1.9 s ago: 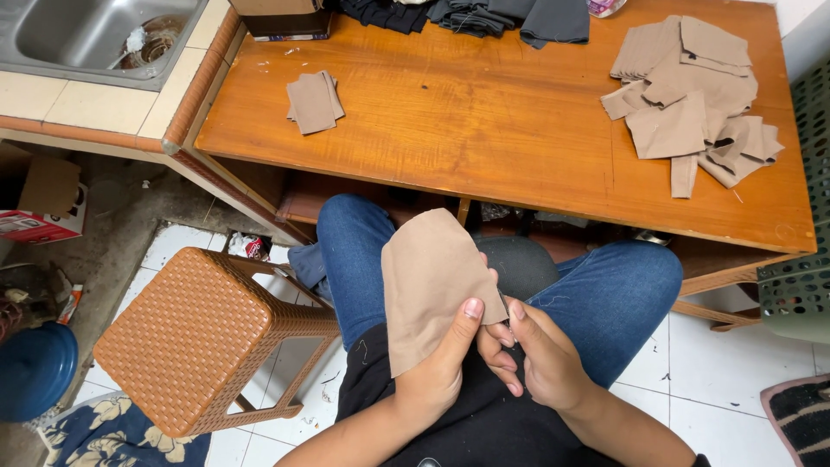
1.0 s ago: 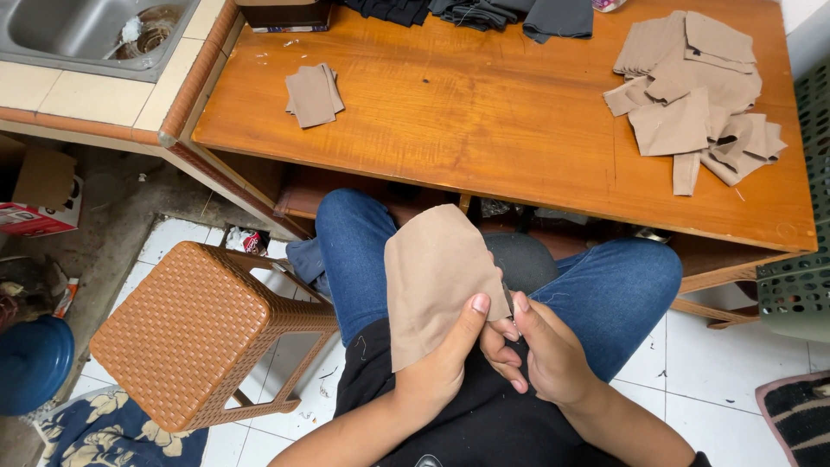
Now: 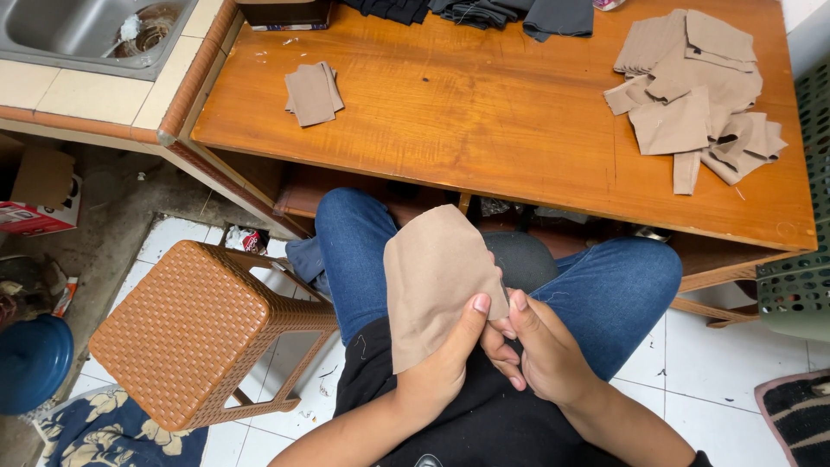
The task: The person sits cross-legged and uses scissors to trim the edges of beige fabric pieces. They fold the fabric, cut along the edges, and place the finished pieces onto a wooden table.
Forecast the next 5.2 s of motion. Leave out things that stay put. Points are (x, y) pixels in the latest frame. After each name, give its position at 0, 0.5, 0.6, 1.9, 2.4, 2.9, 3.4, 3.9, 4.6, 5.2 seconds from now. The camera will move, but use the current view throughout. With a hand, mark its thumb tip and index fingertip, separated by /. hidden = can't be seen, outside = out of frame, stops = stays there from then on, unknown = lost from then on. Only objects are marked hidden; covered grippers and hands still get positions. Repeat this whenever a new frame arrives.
long tapered beige fabric piece: (436, 282) (437, 282) (437, 281) (446, 289) (446, 290) (446, 289) (445, 288) (448, 287) (454, 288) (460, 291)
small black scissors (thread snips): (514, 337) (513, 338) (513, 337) (522, 331) (521, 334) (520, 333) (519, 334) (520, 335) (526, 325) (526, 325)
left hand: (488, 298)/(513, 335) (487, 299)/(513, 322) (485, 298)/(511, 303) (497, 307)/(518, 343) (495, 307)/(516, 350) (493, 305)/(514, 348) (493, 305)/(513, 347) (495, 305)/(518, 331) (487, 309)/(514, 342) (495, 310)/(509, 331)
right hand: (514, 294)/(512, 357) (512, 293)/(512, 364) (513, 292)/(511, 357) (523, 286)/(518, 357) (521, 287)/(520, 352) (521, 287)/(517, 353) (521, 290)/(517, 351) (519, 291)/(519, 359) (529, 288)/(502, 345) (530, 287)/(513, 362)

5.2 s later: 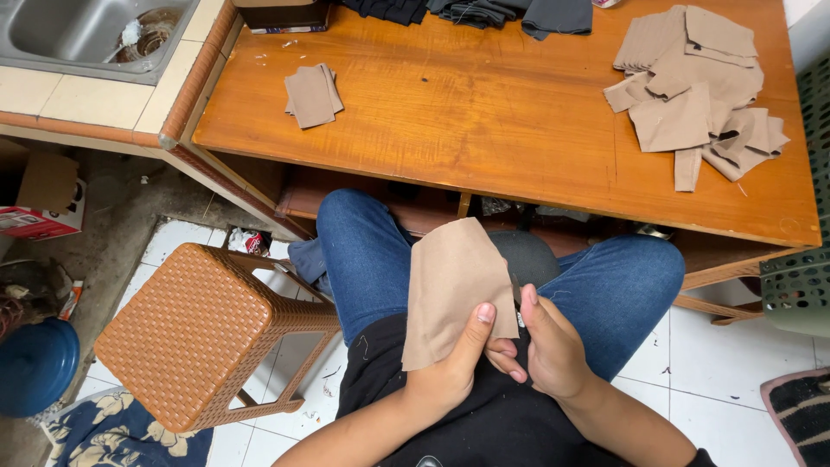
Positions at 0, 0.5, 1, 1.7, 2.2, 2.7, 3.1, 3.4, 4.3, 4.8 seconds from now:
left hand: (491, 309)/(506, 331) (489, 307)/(505, 312) (489, 307)/(507, 307) (492, 307)/(502, 277) (491, 307)/(506, 303) (471, 293)/(491, 264) stops
right hand: (526, 286)/(510, 361) (527, 284)/(515, 358) (525, 284)/(512, 357) (524, 284)/(515, 354) (522, 284)/(516, 353) (514, 289)/(507, 342) stops

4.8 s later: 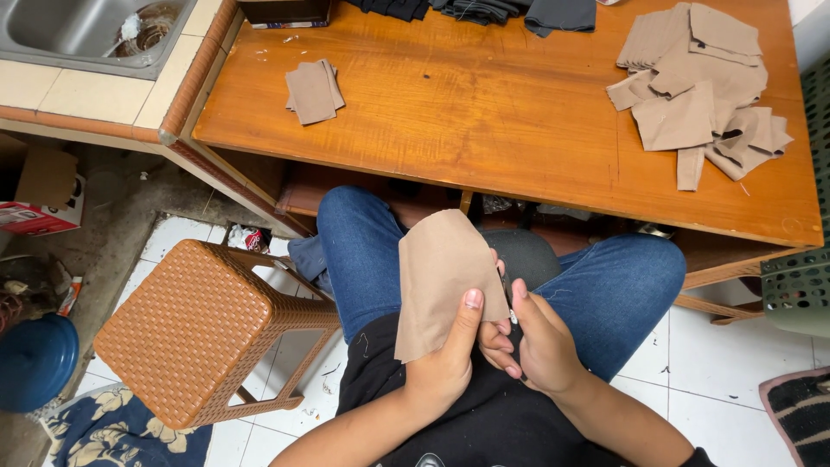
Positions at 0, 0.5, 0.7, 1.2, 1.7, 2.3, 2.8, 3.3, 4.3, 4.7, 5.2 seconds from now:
long tapered beige fabric piece: (446, 282) (439, 283) (430, 285) (432, 263) (401, 239) (376, 161) (354, 151) (434, 110) (461, 159) stops
small black scissors (thread snips): (515, 324) (516, 312) (512, 315) (560, 294) (587, 264) (523, 231) (490, 238) (483, 257) (512, 242) stops
left hand: (477, 289)/(496, 262) (410, 349)/(409, 228) (398, 333)/(396, 221) (359, 265)/(378, 228) (284, 246)/(282, 202) (264, 137)/(267, 100) (267, 83)/(268, 56) (493, 40)/(448, 19) (452, 214)/(454, 206) (450, 219)/(462, 220) (448, 214)/(466, 213)
right hand: (516, 282)/(507, 343) (489, 308)/(504, 327) (487, 313)/(501, 332) (533, 283)/(547, 310) (567, 249)/(562, 268) (498, 214)/(513, 241) (471, 231)/(469, 242) (473, 237)/(462, 250) (490, 232)/(487, 238) (496, 240)/(491, 249) (498, 238)/(499, 254)

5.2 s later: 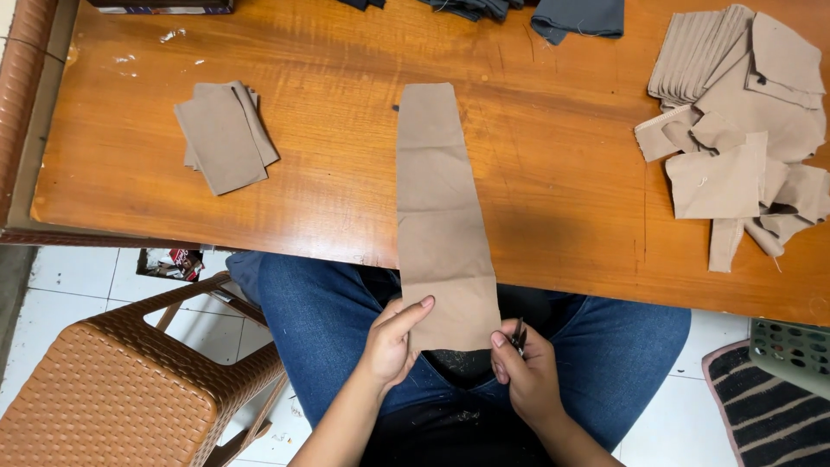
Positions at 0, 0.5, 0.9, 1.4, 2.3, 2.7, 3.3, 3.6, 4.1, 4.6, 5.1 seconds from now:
small black scissors (thread snips): (519, 342) (536, 328) (539, 324) (542, 331) (512, 356) (517, 363) (517, 358) stops
left hand: (430, 304)/(452, 296) (428, 306)/(452, 300) (426, 305)/(450, 300) (412, 297)/(434, 291) (485, 306)/(505, 293) (501, 317)/(514, 301) (497, 313)/(511, 299) (499, 315)/(513, 298) (499, 314)/(510, 301) (498, 316)/(512, 299) (500, 316)/(507, 294)
right hand: (495, 334)/(498, 357) (513, 319)/(500, 317) (512, 314)/(505, 318) (541, 307)/(519, 335) (524, 332)/(490, 357) (525, 331)/(501, 371) (521, 319)/(506, 370) stops

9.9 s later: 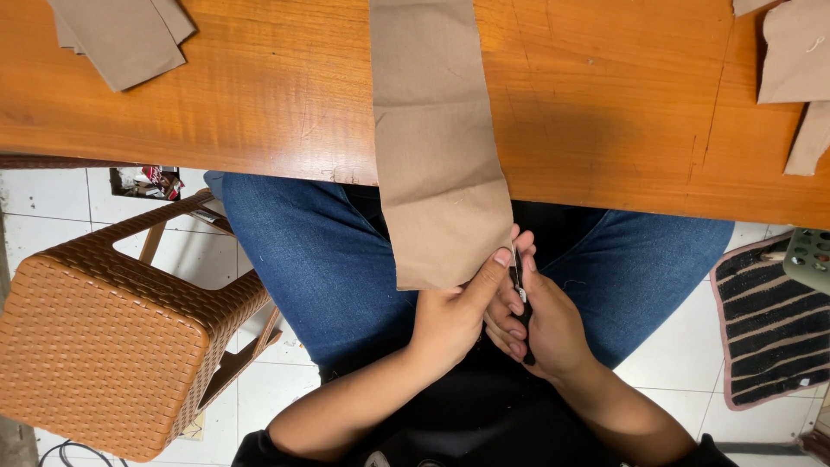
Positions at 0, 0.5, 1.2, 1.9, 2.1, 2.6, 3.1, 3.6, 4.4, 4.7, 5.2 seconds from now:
left hand: (513, 255)/(516, 221) (513, 256)/(516, 223) (513, 256)/(516, 223) (511, 255)/(511, 223) (507, 263)/(508, 237) (505, 262)/(515, 233) (508, 259)/(518, 238) (509, 259)/(521, 242) (508, 255)/(526, 253) (508, 256)/(523, 251) (510, 263)/(524, 262)

